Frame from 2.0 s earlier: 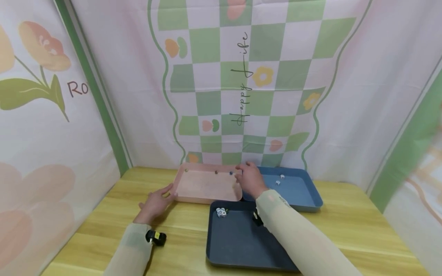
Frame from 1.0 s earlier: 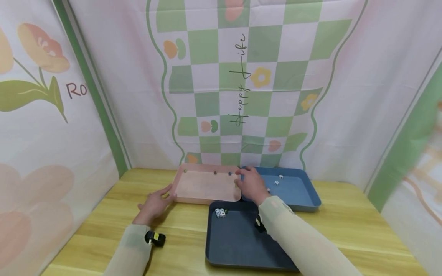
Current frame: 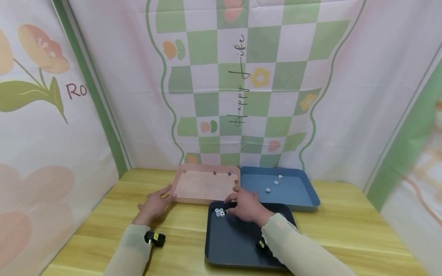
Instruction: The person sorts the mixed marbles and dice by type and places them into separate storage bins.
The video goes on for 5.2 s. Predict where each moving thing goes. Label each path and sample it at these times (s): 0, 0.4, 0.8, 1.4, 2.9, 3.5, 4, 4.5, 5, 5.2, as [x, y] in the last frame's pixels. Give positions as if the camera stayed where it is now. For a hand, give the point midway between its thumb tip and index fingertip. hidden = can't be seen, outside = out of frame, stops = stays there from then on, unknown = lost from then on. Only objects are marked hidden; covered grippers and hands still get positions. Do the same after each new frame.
white die: [222, 214] [222, 214] [223, 215] [226, 218] [239, 201] [269, 175] [273, 176] stops
right hand: [235, 208] [234, 215] [234, 218] [235, 219] [248, 202] [277, 175] [283, 173] [285, 168] [280, 168] [274, 169]

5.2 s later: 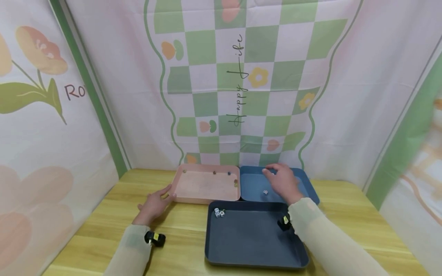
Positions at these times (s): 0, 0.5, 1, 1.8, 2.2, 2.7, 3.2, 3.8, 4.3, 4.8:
white die: [222, 213] [222, 213] [222, 213] [222, 213] [226, 217] [226, 218] [226, 218] [226, 218] [241, 190] [266, 176]
right hand: [273, 168] [249, 181] [234, 203] [233, 215] [235, 217] [234, 219] [235, 220] [234, 220] [250, 193] [274, 178]

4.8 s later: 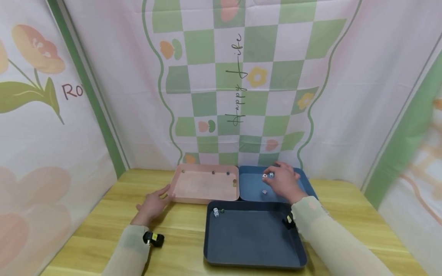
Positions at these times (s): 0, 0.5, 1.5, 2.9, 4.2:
white die: [264, 176] hidden hidden [274, 189] [274, 189]
right hand: [273, 178] [276, 177] [276, 175] [233, 210] [234, 216]

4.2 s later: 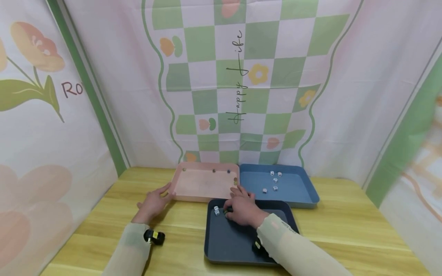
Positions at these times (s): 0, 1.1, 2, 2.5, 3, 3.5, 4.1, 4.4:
green glass marble: [225, 212] [231, 186] [235, 184] stops
right hand: [234, 214] [239, 186] [243, 170] [246, 172] [241, 178] [230, 203] [229, 214] [230, 213]

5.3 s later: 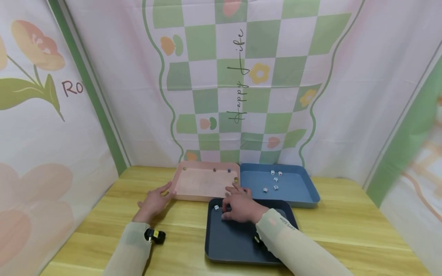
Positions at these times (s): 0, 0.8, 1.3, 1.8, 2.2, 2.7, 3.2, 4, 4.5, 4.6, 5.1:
white die: [224, 214] [230, 215] [233, 210] [252, 176] [268, 174] stops
right hand: [233, 216] [239, 216] [241, 211] [262, 178] [278, 174] [279, 177] [282, 176] [255, 179] [232, 192] [229, 197] [226, 207]

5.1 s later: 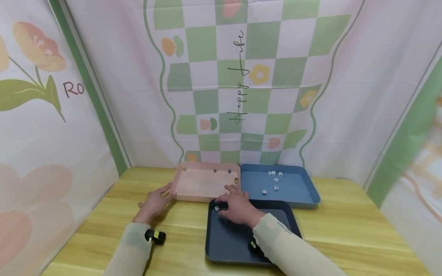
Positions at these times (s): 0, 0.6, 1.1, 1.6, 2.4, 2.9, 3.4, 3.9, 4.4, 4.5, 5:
white die: [217, 208] [219, 211] [221, 212] [221, 216] [220, 215] [227, 193] [253, 172] [275, 167] [277, 168] [277, 168] [267, 186]
right hand: [227, 208] [229, 213] [231, 214] [229, 218] [229, 218] [238, 196] [264, 174] [286, 169] [287, 170] stops

